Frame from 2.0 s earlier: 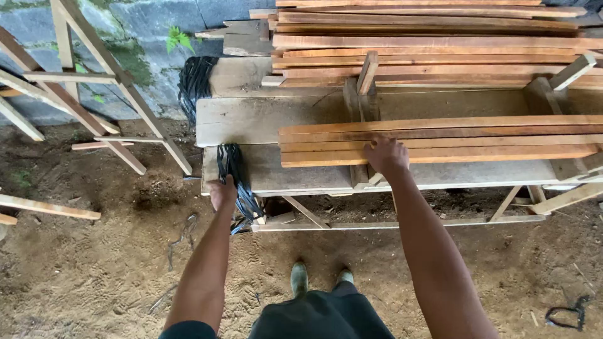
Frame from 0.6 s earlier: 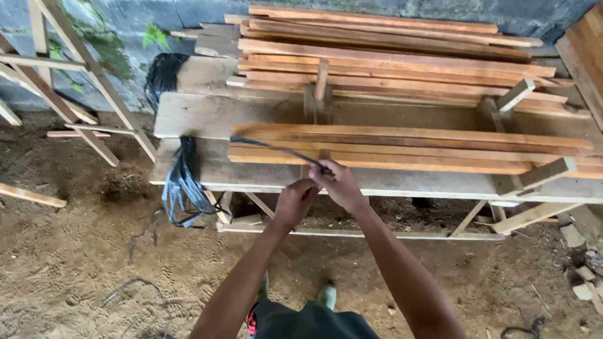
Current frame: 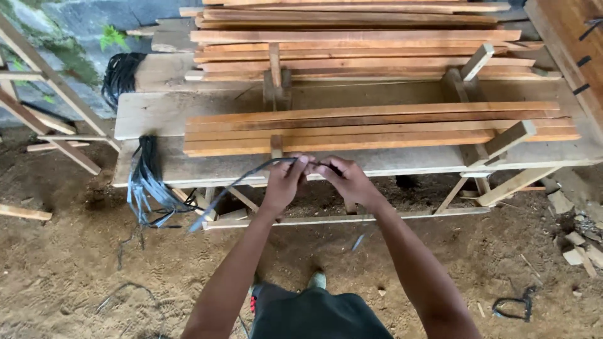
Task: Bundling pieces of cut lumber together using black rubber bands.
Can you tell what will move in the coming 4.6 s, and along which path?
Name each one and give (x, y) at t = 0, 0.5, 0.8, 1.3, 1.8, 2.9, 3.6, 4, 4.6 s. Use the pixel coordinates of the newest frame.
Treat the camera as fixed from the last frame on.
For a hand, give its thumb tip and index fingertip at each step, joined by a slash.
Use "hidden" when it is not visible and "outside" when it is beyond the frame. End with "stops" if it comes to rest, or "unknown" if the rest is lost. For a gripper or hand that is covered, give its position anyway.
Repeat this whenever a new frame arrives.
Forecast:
black rubber strap: (287, 160) (293, 144) (295, 137) (313, 115) (323, 93) (361, 62) (354, 98) (398, 102) (349, 95)
left hand: (303, 157)/(313, 160) (263, 137)/(272, 136) (259, 131)/(268, 132) (297, 111)/(306, 113) (300, 89)/(308, 90) (327, 142)/(328, 143) (326, 165)/(326, 166) (319, 163)/(318, 164) (313, 161)/(311, 161)
right hand: (323, 170)/(317, 173) (383, 159)/(382, 165) (400, 147)/(401, 149) (347, 120)/(344, 107) (353, 102)/(349, 99) (373, 66)/(371, 62) (369, 92)/(367, 91) (353, 106)/(346, 111) (357, 90)/(353, 89)

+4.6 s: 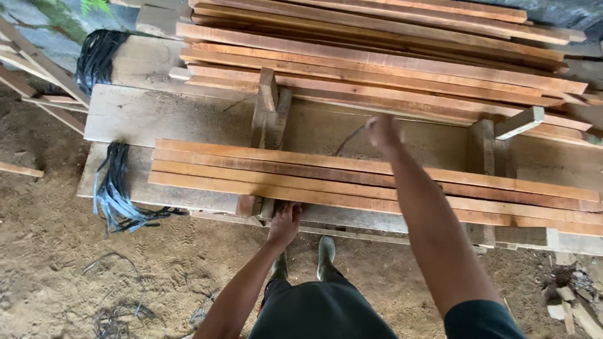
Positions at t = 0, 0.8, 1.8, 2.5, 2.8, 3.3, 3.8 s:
black rubber strap: (358, 132) (350, 153) (389, 162) (348, 169) (350, 176) (294, 206) (299, 194)
left hand: (299, 210)/(298, 206) (301, 210)/(302, 205) (313, 213)/(315, 207) (311, 219)/(314, 225) (313, 226)/(314, 234) (273, 212)/(281, 211) (295, 205)/(296, 200)
right hand: (369, 130)/(365, 125) (358, 152)/(350, 153) (349, 155)/(347, 156) (349, 176)/(351, 167) (351, 186)/(355, 177) (313, 157)/(309, 167) (316, 167)/(312, 156)

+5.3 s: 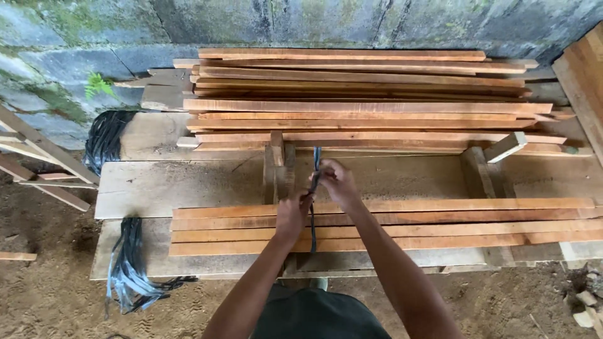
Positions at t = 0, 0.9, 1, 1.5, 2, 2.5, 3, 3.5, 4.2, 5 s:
black rubber strap: (313, 202) (310, 213) (310, 214) (308, 218) (308, 218) (310, 211) (318, 209) (317, 209) (306, 212) (305, 212)
left hand: (311, 197)/(309, 195) (319, 195)/(323, 193) (322, 197)/(324, 193) (316, 199)/(313, 204) (313, 195)/(319, 198) (306, 186)/(312, 194) (316, 197)/(315, 190) (312, 198)/(302, 188) (297, 198)/(294, 206) (304, 198)/(301, 196)
right hand: (315, 175)/(317, 163) (324, 193)/(318, 198) (321, 188)/(318, 201) (321, 198)/(320, 198) (319, 195)/(322, 191) (328, 188)/(327, 189) (318, 189)/(316, 188) (319, 184)/(318, 184) (316, 185)/(317, 191) (317, 198)/(313, 196)

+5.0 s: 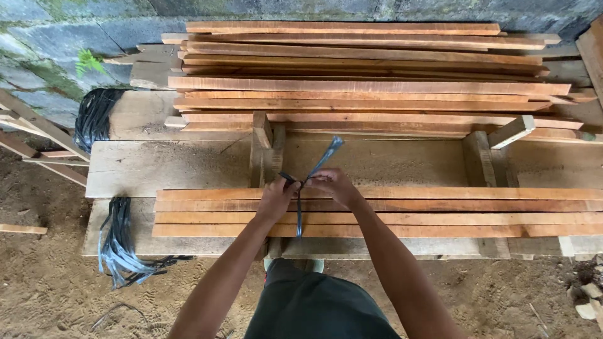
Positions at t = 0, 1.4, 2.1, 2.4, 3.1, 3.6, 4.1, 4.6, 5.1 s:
bundle of orange wooden slats: (383, 212) (383, 212) (383, 212) (383, 212) (378, 220) (376, 207) (368, 218) (375, 217) (379, 227)
left hand: (297, 183)/(296, 181) (283, 167)/(291, 169) (298, 221)/(305, 219) (302, 224)/(306, 222) (288, 194)/(298, 205) (289, 195)/(296, 190) (282, 205)/(294, 217) (279, 220)/(284, 209) (270, 194)/(282, 214)
right hand: (310, 184)/(307, 181) (302, 180)/(308, 182) (307, 177)/(312, 174) (301, 167)/(298, 168) (301, 158)/(301, 165) (301, 147)/(298, 158) (293, 167)/(295, 175) (301, 156)/(288, 172) (302, 162)/(299, 169)

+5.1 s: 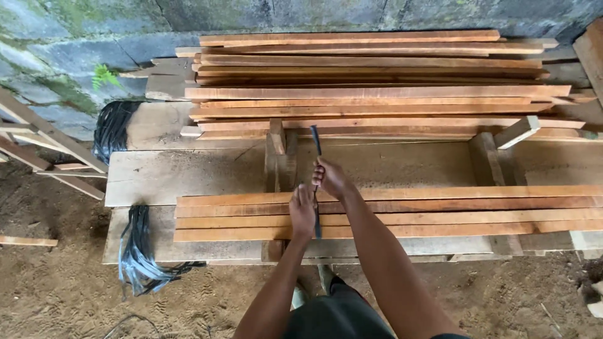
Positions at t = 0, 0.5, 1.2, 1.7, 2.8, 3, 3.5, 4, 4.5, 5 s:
bundle of orange wooden slats: (396, 212) (391, 208) (389, 208) (384, 207) (388, 209) (390, 211) (390, 214) (387, 206) (390, 216) (387, 207)
left hand: (293, 184)/(304, 203) (302, 192)/(314, 206) (305, 188)/(312, 199) (302, 198)/(313, 213) (305, 202)/(316, 214) (309, 200)/(319, 214) (296, 193)/(302, 208) (298, 197)/(313, 210) stops
right hand: (318, 156)/(315, 163) (307, 162)/(308, 168) (318, 152)/(318, 163) (306, 160)/(307, 167) (307, 158)/(306, 169) (307, 163)/(311, 168) (310, 157)/(309, 167) (302, 157)/(302, 169) (310, 161)/(308, 170) (308, 155)/(307, 166)

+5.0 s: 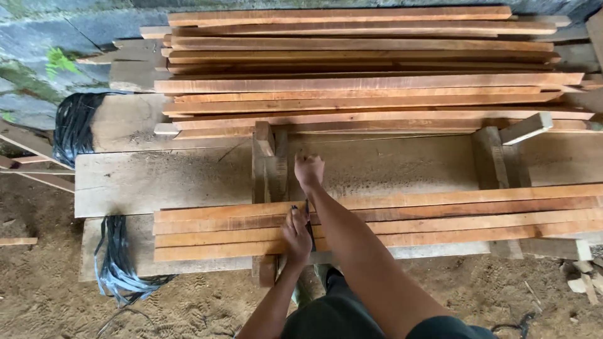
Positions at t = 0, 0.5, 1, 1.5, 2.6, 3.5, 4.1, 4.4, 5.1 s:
black rubber strap: (307, 212) (307, 204) (310, 223) (313, 226) (307, 212) (316, 218) (314, 221) (313, 222) (315, 226)
bundle of orange wooden slats: (386, 220) (389, 221) (400, 231) (404, 233) (400, 230) stops
left hand: (292, 209)/(306, 222) (296, 208)/(309, 221) (298, 195)/(299, 187) (293, 172)/(297, 185) (304, 196)/(301, 197) (316, 199)/(315, 203) (314, 205)/(307, 199) (314, 205)/(311, 199) (311, 202)/(308, 194)
right hand: (301, 156)/(299, 168) (309, 150)/(307, 164) (331, 185)/(328, 198) (316, 219)/(310, 215) (312, 223)/(310, 213) (338, 204)/(326, 208) (304, 187)/(301, 194) (298, 170)/(306, 163) (311, 212)/(312, 198)

